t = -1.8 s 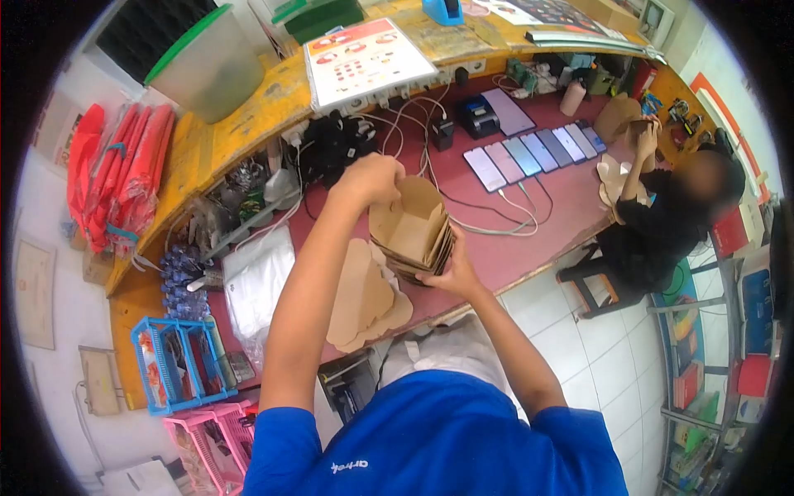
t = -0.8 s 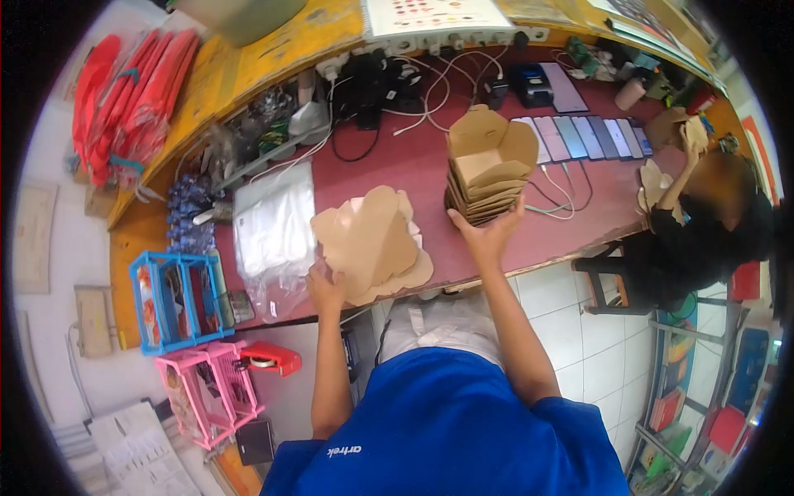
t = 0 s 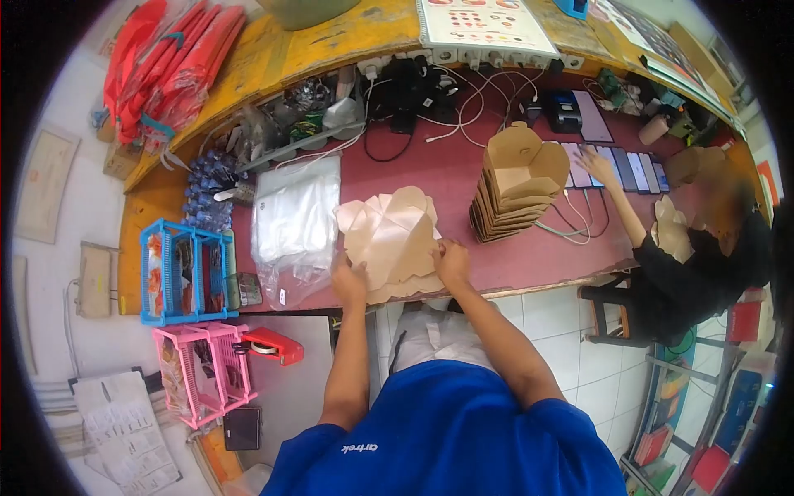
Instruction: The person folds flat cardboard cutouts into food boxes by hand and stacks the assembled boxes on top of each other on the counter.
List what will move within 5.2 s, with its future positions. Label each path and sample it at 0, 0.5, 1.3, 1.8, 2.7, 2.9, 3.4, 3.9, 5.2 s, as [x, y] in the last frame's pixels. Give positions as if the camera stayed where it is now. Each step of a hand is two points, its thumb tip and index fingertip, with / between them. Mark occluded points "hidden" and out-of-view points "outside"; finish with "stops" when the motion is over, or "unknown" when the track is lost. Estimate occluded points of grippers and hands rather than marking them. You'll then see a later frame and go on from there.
brown cardboard box cutout: [388, 237] [391, 239] [414, 277] [353, 246] [423, 287] [428, 295] [427, 285] [435, 295] [427, 256]
left hand: [366, 265]/[347, 256] [342, 257]/[326, 260] [357, 270]/[336, 256] [353, 282]/[350, 262] [406, 307]/[405, 262] [408, 301]/[412, 258] [415, 297]/[412, 267] [427, 282]/[434, 276] [433, 299]/[442, 306]
right hand: [430, 251]/[438, 244] [426, 256]/[431, 252] [466, 250]/[463, 242] [417, 327]/[400, 314] [430, 293]/[428, 251] [432, 287]/[434, 247] [437, 282]/[438, 258] [446, 284]/[444, 274] [460, 300]/[458, 293]

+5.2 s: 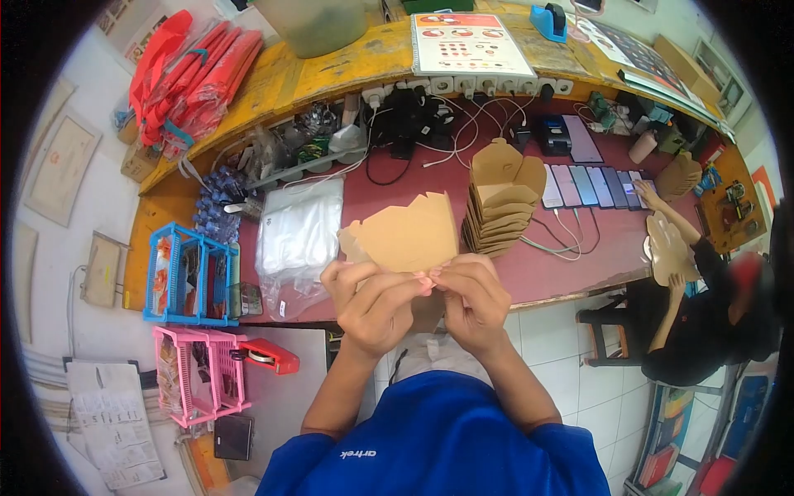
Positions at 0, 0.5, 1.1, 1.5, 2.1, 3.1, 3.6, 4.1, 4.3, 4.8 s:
brown cardboard box cutout: [407, 243] [414, 235] [412, 229] [398, 231] [406, 230] [413, 225] [406, 233] [402, 258] [413, 278] [424, 283]
left hand: [411, 280]/[418, 284] [394, 251]/[408, 241] [409, 257]/[401, 228] [395, 265]/[390, 235] [404, 266]/[403, 242] [423, 266]/[423, 242] [417, 269]/[418, 250] [402, 291]/[405, 277] [399, 327]/[403, 301] [402, 310]/[402, 296]
right hand: [438, 287]/[433, 275] [441, 290]/[434, 284] [445, 283]/[450, 275] [432, 275]/[440, 270] [443, 269]/[445, 266] [436, 254]/[447, 248] [442, 261]/[442, 254] [428, 272]/[441, 239] [446, 269]/[443, 248] [431, 293]/[436, 283]

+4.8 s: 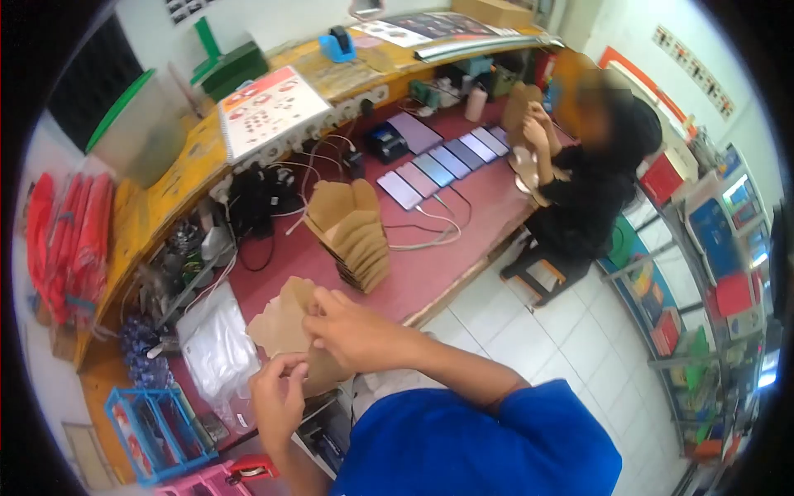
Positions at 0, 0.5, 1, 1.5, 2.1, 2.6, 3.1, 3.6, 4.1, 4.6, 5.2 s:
brown cardboard box cutout: [310, 341] [293, 347] [289, 289] [309, 321] [322, 335] [319, 336] [313, 339] [330, 368] [281, 337] [308, 355] [312, 351]
left hand: [307, 371]/[302, 360] [292, 357]/[288, 352] [297, 316]/[287, 307] [300, 322]/[299, 315] [307, 322]/[309, 320] [299, 311]/[298, 301] [291, 307]/[292, 306] [297, 340]/[305, 336] [244, 332]/[244, 325] [265, 338]/[255, 336] [282, 330]/[280, 318]
right hand: [318, 346]/[318, 336] [296, 354]/[282, 323] [306, 309]/[300, 295] [316, 316]/[318, 310] [325, 314]/[319, 309] [323, 302]/[324, 301] [315, 309]/[314, 304] [318, 320]/[316, 319] [306, 330]/[290, 293] [307, 302]/[306, 294] [307, 301]/[307, 293]

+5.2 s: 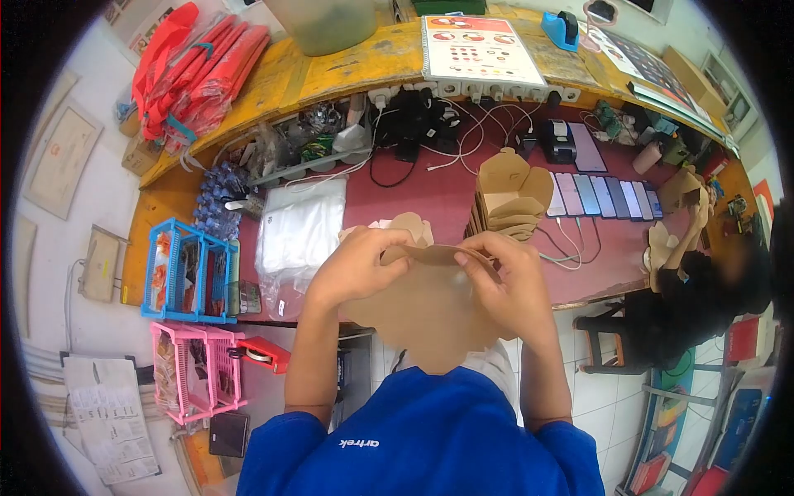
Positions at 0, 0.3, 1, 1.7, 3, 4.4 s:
brown cardboard box cutout: [428, 306] [430, 302] [431, 319] [434, 315] [442, 322] [456, 298]
left hand: [406, 266]/[409, 253] [390, 273]/[410, 264] [440, 268]/[436, 251] [431, 272]/[425, 268] [445, 277]/[440, 272] [451, 264]/[447, 253]
right hand: [462, 259]/[465, 252] [442, 325]/[438, 297] [452, 287]/[451, 274] [459, 276]/[464, 279] [457, 282]/[460, 285] [476, 266]/[477, 272]

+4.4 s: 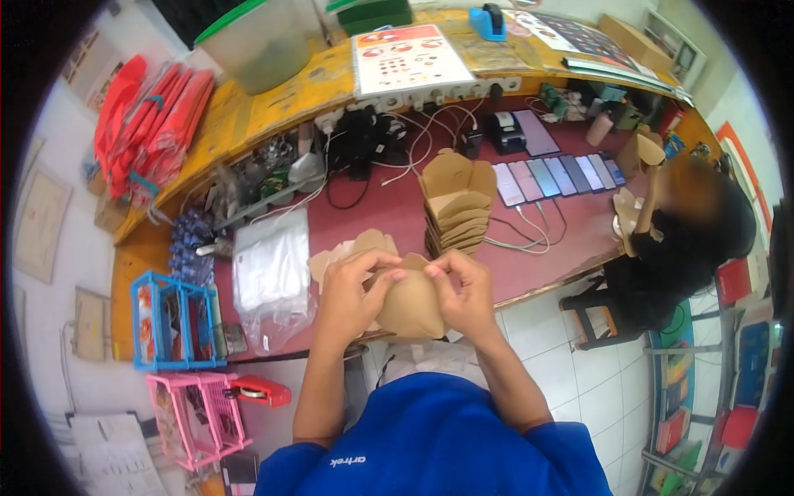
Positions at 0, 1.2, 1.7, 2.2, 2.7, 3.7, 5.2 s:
brown cardboard box cutout: [412, 301] [372, 304] [371, 302] [371, 297] [371, 305] [344, 236] [322, 244]
left hand: [400, 270]/[395, 261] [370, 289]/[367, 260] [372, 294]/[375, 268] [374, 288]/[378, 264] [378, 297]/[382, 281] [340, 314]/[354, 301] [317, 245]/[309, 215]
right hand: [426, 268]/[429, 273] [415, 275]/[401, 266] [413, 291]/[390, 277] [408, 277]/[397, 261] [391, 302]/[390, 286] [391, 213]/[382, 193] [327, 245]/[331, 227]

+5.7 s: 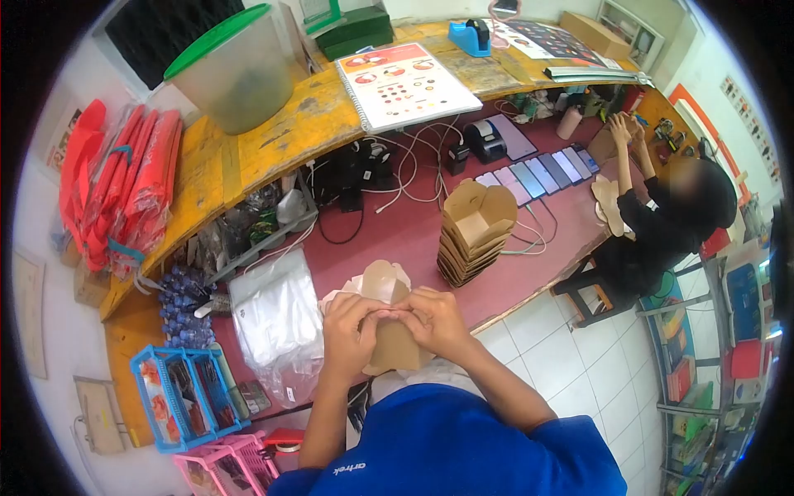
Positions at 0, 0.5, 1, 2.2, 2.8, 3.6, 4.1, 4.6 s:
brown cardboard box cutout: [395, 335] [399, 335] [397, 344] [410, 440] outside outside outside outside
left hand: [383, 311]/[383, 310] [395, 316]/[395, 317] [393, 331]/[392, 329] [384, 439]/[383, 438] outside outside outside outside
right hand: [394, 314]/[394, 309] [409, 318]/[410, 316] [403, 331]/[403, 328] [385, 426]/[385, 422] outside/[377, 494] outside outside outside

